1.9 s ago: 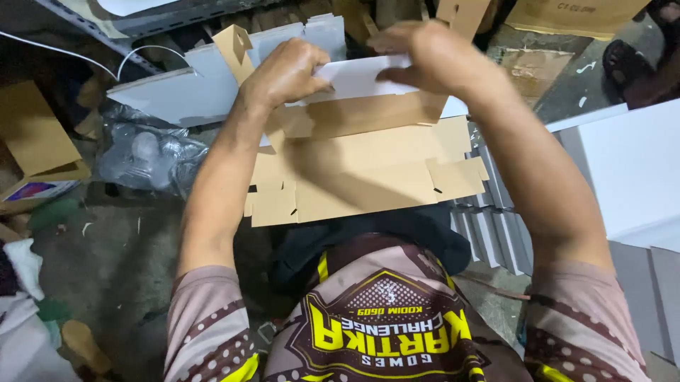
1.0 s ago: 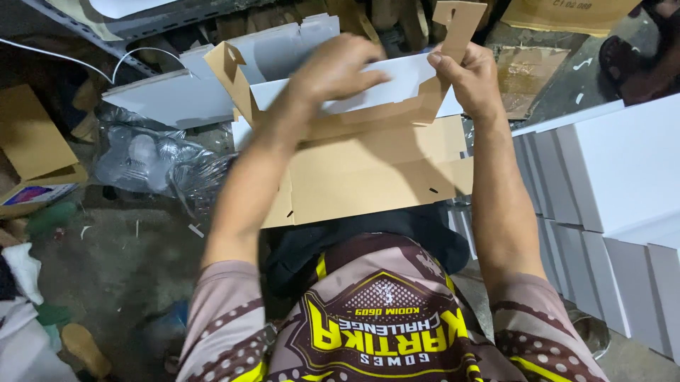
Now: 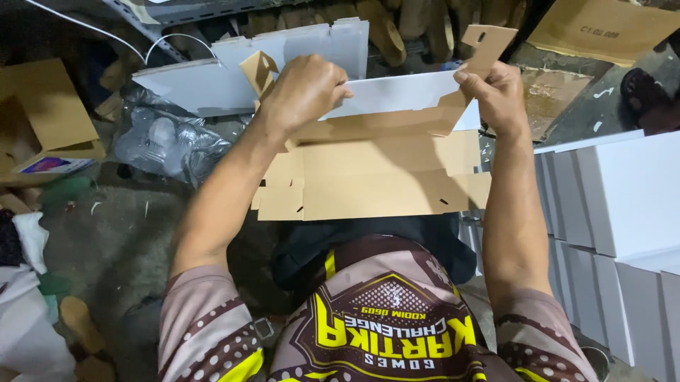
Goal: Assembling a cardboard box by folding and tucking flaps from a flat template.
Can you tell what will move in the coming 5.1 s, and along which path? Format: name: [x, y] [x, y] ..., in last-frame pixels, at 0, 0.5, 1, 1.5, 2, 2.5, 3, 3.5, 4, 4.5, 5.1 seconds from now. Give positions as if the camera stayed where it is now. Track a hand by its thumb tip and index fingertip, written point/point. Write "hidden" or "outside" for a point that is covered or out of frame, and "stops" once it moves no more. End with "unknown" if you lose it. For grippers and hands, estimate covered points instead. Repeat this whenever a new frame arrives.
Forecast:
brown and white cardboard box template: [374, 146] [379, 143] [376, 142] [379, 140] [380, 142] [382, 136] [378, 134] [373, 133] [375, 135] [375, 139] [378, 140]
left hand: [352, 93]/[320, 100] [348, 87]/[350, 48] [309, 89]/[284, 110] [295, 76]/[303, 69] [368, 139]/[383, 78] [380, 41]/[351, 54] [339, 43]/outside [303, 45]/[302, 24] [301, 42]/[304, 36] [305, 53]/[298, 55] [308, 62]/[311, 65]
right hand: [459, 73]/[459, 75] [474, 67]/[471, 72] [476, 64]/[475, 66] [477, 61]/[475, 64] [489, 54]/[473, 55] [536, 35]/[568, 10] [403, 37]/[423, 40] [412, 29]/[427, 29] [406, 29]/[415, 44] [396, 37]/[446, 44] [385, 83]/[388, 80]

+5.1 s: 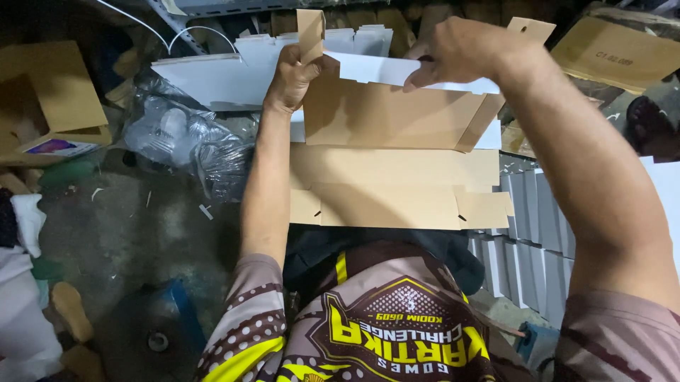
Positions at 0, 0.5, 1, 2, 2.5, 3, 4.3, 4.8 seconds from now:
brown and white cardboard box template: [395, 143] [394, 146] [388, 145] [392, 148] [393, 149] [397, 148] [407, 152] [408, 152]
left hand: [332, 62]/[334, 66] [333, 58]/[326, 34] [334, 78]/[325, 51] [332, 75]/[315, 79] [376, 67]/[381, 75] [392, 70]/[389, 72] [391, 74]/[396, 73] [390, 75]/[394, 71]
right hand: [409, 88]/[411, 85] [402, 65]/[422, 63] [406, 67]/[407, 44] [402, 76]/[423, 75] [397, 74]/[416, 79] [409, 70]/[417, 61] [486, 73]/[511, 82] [506, 76]/[511, 74]

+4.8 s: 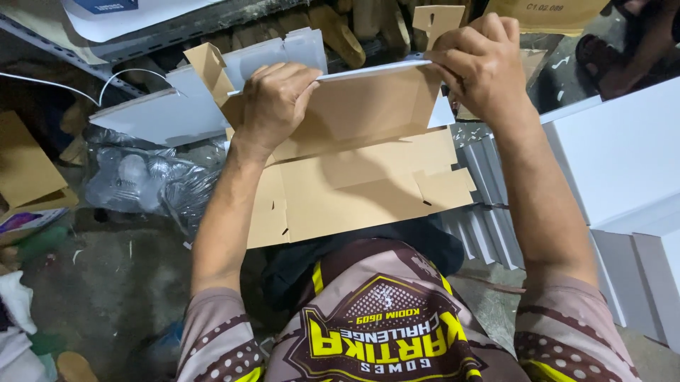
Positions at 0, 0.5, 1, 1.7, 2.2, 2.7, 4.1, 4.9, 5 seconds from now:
brown and white cardboard box template: [351, 152] [352, 152] [339, 153] [339, 149] [338, 147] [336, 140] [329, 148] stops
left hand: [313, 81]/[316, 76] [319, 86]/[320, 83] [345, 89]/[330, 96] [240, 118]/[248, 99] [244, 105]/[248, 97] [242, 85]/[241, 75] [231, 60]/[230, 36] stops
right hand: [423, 57]/[427, 53] [417, 56]/[421, 60] [412, 62]/[423, 65] [420, 66]/[422, 48] [421, 75]/[410, 25] [395, 28]/[424, 32] [392, 159]/[393, 140] [412, 108]/[438, 99] [411, 110]/[435, 96]

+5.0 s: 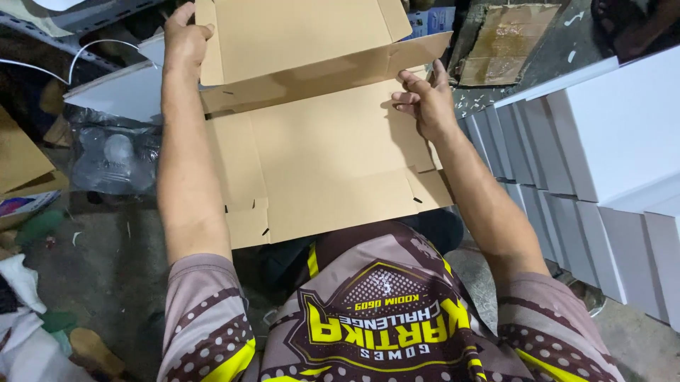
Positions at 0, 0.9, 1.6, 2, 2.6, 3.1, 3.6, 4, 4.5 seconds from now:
left hand: [211, 26]/[203, 1] [213, 28]/[210, 0] [202, 24]/outside [408, 72]/[388, 92] [411, 72]/[387, 87] [412, 77]/[391, 90] [413, 79]/[394, 90] [416, 83]/[396, 79] [379, 90]/[386, 96]
right hand: [410, 80]/[437, 63] [402, 109]/[395, 100] [403, 109]/[404, 122] [400, 104]/[404, 119] [436, 203]/[419, 177] [416, 144]/[422, 133] [426, 160]/[406, 127] [416, 145]/[410, 112] [412, 126]/[425, 138]

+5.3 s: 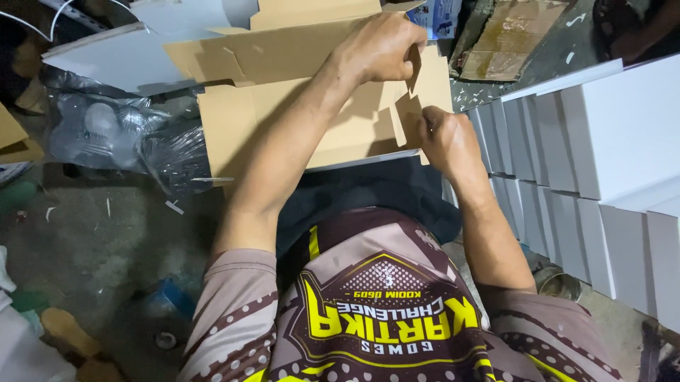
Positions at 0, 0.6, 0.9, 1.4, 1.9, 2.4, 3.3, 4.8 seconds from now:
left hand: [401, 60]/[412, 59] [396, 70]/[407, 73] [402, 66]/[407, 72] [413, 86]/[416, 92] [414, 85]/[411, 94] [415, 84]/[420, 90] [430, 88]/[425, 81] [407, 99]/[430, 102]

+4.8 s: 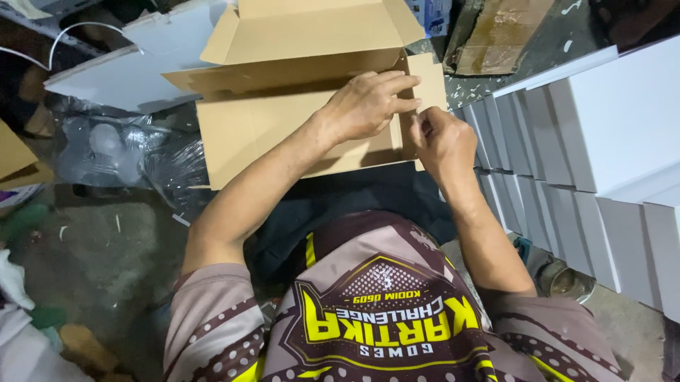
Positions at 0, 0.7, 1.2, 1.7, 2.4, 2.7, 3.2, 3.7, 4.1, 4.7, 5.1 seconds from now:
brown and white cardboard box template: [313, 106] [310, 106] [306, 114] [309, 114] [314, 117] [313, 115] [309, 120] [300, 117] [288, 123] [304, 118] [308, 119]
left hand: [394, 103]/[417, 104] [392, 181]/[394, 162] [384, 168]/[383, 168] [386, 167]/[394, 163] [385, 170]/[394, 167] [387, 169]/[392, 169] [258, 204]/[260, 200] [248, 202]/[248, 199] [245, 218]/[242, 218] [272, 208]/[263, 197] [273, 203]/[265, 191]
right hand: [415, 116]/[427, 132] [414, 98]/[417, 93] [405, 75]/[397, 61] [425, 97]/[417, 104] [416, 156]/[417, 159] [410, 151]/[417, 156] [421, 146]/[425, 153] [290, 198]/[270, 186] [271, 194]/[276, 197] [284, 194]/[286, 197] [285, 198]/[287, 197]

